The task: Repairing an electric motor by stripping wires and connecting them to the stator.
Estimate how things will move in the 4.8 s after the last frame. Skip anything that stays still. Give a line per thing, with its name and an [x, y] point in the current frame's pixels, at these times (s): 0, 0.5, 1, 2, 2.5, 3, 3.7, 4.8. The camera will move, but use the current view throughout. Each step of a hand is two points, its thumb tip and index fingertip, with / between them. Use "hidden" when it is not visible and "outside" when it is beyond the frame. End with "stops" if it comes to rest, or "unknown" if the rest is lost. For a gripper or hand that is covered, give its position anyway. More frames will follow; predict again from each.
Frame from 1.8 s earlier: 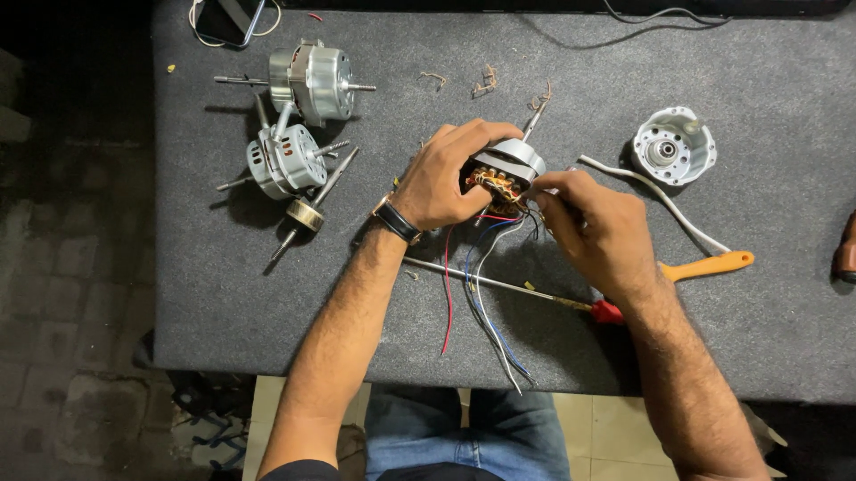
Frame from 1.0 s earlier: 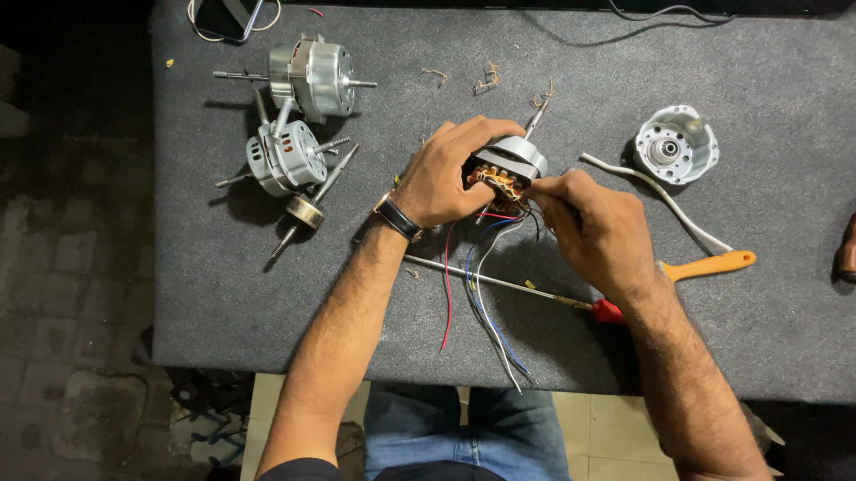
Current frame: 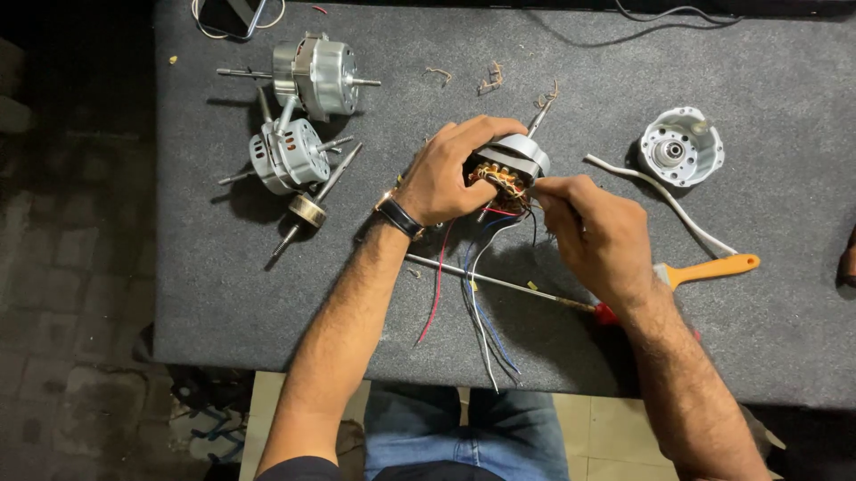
right hand: [547, 196]/[535, 189] [545, 195]/[534, 186] [543, 197]/[534, 195] [539, 194]/[536, 192] [536, 193]/[534, 193] [533, 193]/[532, 194] stops

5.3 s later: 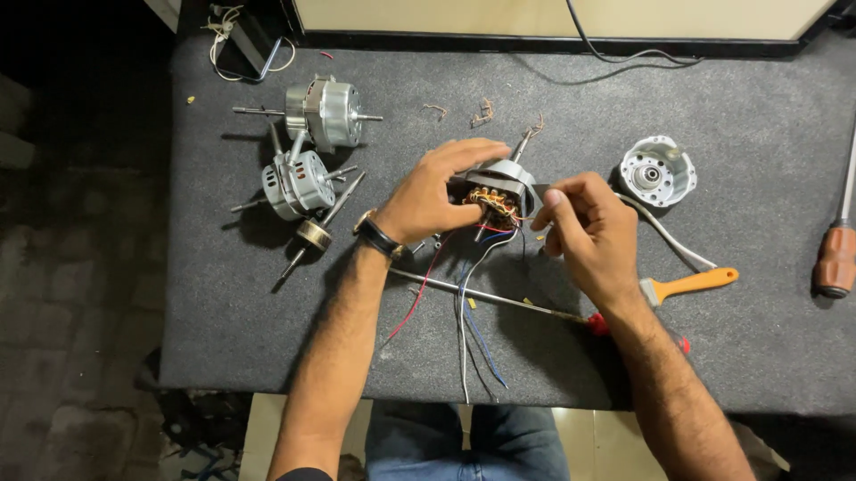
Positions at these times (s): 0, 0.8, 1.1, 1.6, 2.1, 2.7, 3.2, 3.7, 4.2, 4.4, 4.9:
open electric motor with copper stator windings and wires: [500, 192] [501, 200] [498, 200] [497, 201] [498, 201] [498, 196] [504, 188] [509, 190] [512, 191] [514, 190] [516, 186]
small thin cutter blade: [542, 190] [537, 187] [537, 188] [536, 187] [534, 189] [534, 186] [536, 183] [539, 180] [554, 175] stops
left hand: [477, 209]/[511, 148] [512, 227]/[531, 154] [507, 231]/[533, 159] [487, 219]/[531, 167] [502, 229]/[531, 167] [499, 225]/[505, 178] [511, 206]/[499, 205] [511, 205]/[509, 208] [524, 212]/[527, 207] [520, 212]/[519, 210] [523, 211]/[512, 209]
right hand: [550, 194]/[544, 200] [544, 192]/[539, 198] [543, 192]/[541, 196] [546, 191]/[543, 198] [544, 194]/[540, 197] [543, 193]/[540, 192] [543, 194]/[541, 190] [544, 194]/[542, 190] [557, 186]/[555, 184] stops

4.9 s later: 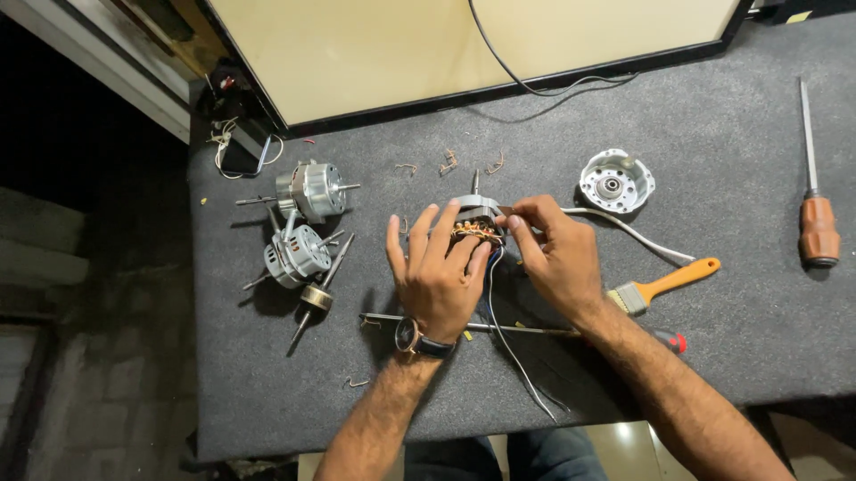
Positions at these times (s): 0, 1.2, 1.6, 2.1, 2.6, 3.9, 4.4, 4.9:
open electric motor with copper stator windings and wires: [477, 222] [473, 227] [466, 228] [466, 227] [464, 229] [450, 211] stops
small thin cutter blade: [506, 210] [501, 215] [495, 214] [497, 224] [494, 230] hidden [470, 213] [470, 223]
left hand: [488, 243]/[477, 242] [476, 249]/[471, 259] [420, 235]/[410, 253] [455, 250]/[433, 218] [444, 242]/[442, 208] [428, 221]/[423, 194] [438, 226]/[433, 187] [427, 231]/[432, 181]
right hand: [512, 218]/[512, 214] [507, 224]/[505, 220] [504, 226]/[503, 221] [503, 233]/[502, 226] [503, 235]/[500, 233] [533, 305]/[507, 297] [483, 216]/[471, 205] [486, 234]/[473, 220]

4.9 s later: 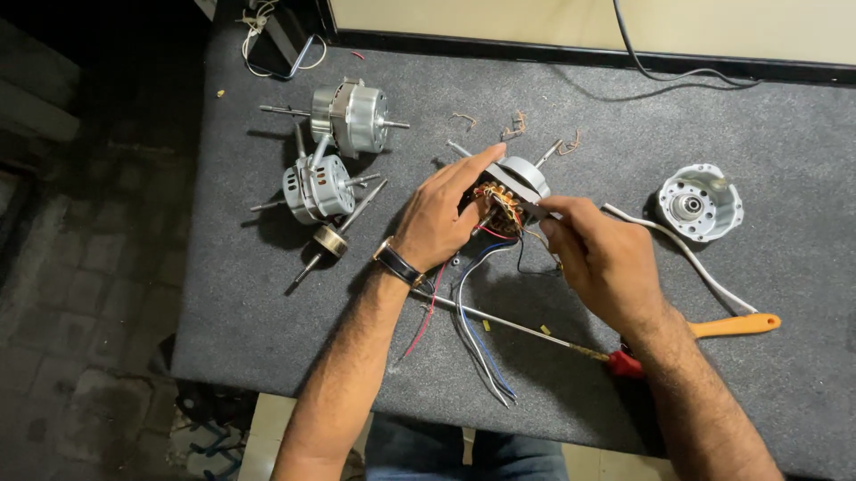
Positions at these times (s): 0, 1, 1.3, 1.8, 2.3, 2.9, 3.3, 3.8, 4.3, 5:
small thin cutter blade: [535, 208] [525, 213] [524, 212] [520, 216] [519, 218] [521, 211] [520, 210] [521, 210] hidden hidden
right hand: [550, 226]/[540, 207] [538, 223]/[538, 216] [537, 222]/[536, 216] [532, 229]/[527, 222] [532, 232]/[524, 227] [535, 226]/[536, 220] [533, 225]/[532, 222] [529, 229]/[529, 227] [522, 222]/[523, 220] [518, 218]/[518, 217]

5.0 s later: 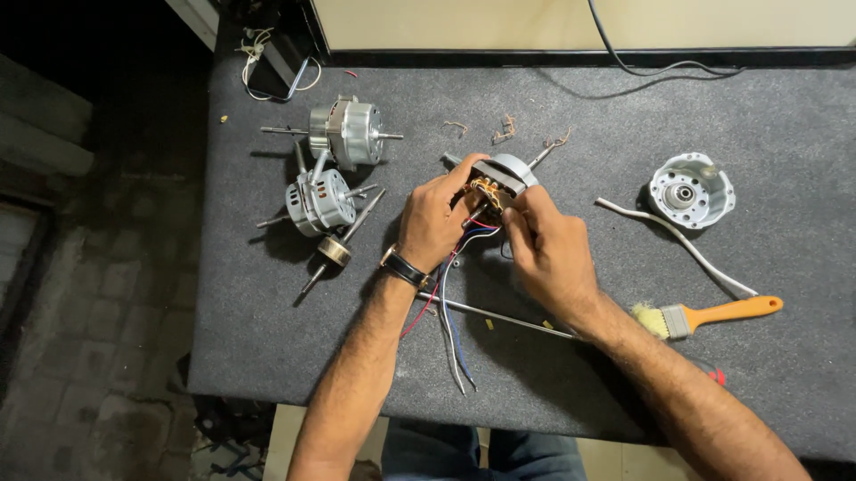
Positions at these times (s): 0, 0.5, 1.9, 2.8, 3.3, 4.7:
small thin cutter blade: hidden hidden [538, 178] [521, 189] hidden hidden
left hand: [480, 193]/[485, 154] [480, 193]/[487, 154] [484, 196]/[487, 148] [491, 216]/[481, 148] [495, 205]/[482, 149] [490, 205]/[488, 206]
right hand: [510, 217]/[510, 216] [508, 216]/[508, 217] [539, 191]/[535, 202] [533, 200]/[528, 198] stops

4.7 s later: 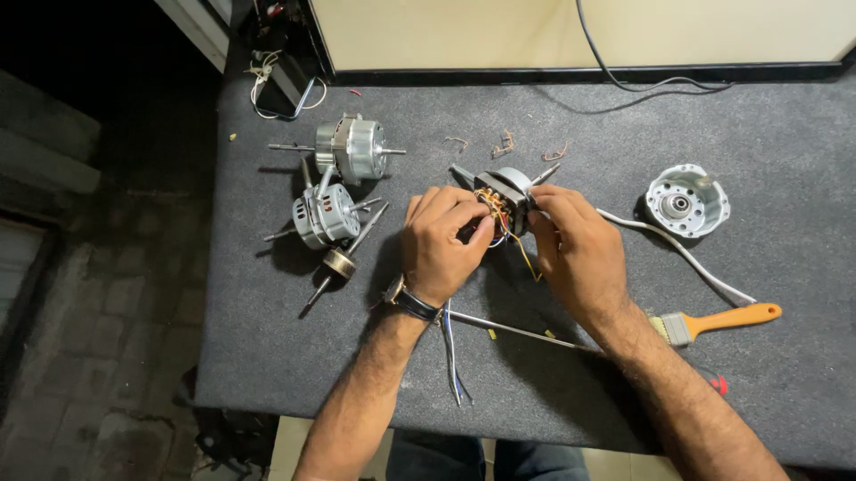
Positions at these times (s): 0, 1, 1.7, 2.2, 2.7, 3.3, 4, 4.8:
left hand: [492, 217]/[489, 217] [528, 284]/[523, 269] [495, 209]/[485, 191] [491, 216]/[479, 195] [484, 217]/[485, 189] [491, 216]/[489, 192] [496, 217]/[495, 207] [482, 211]/[491, 197]

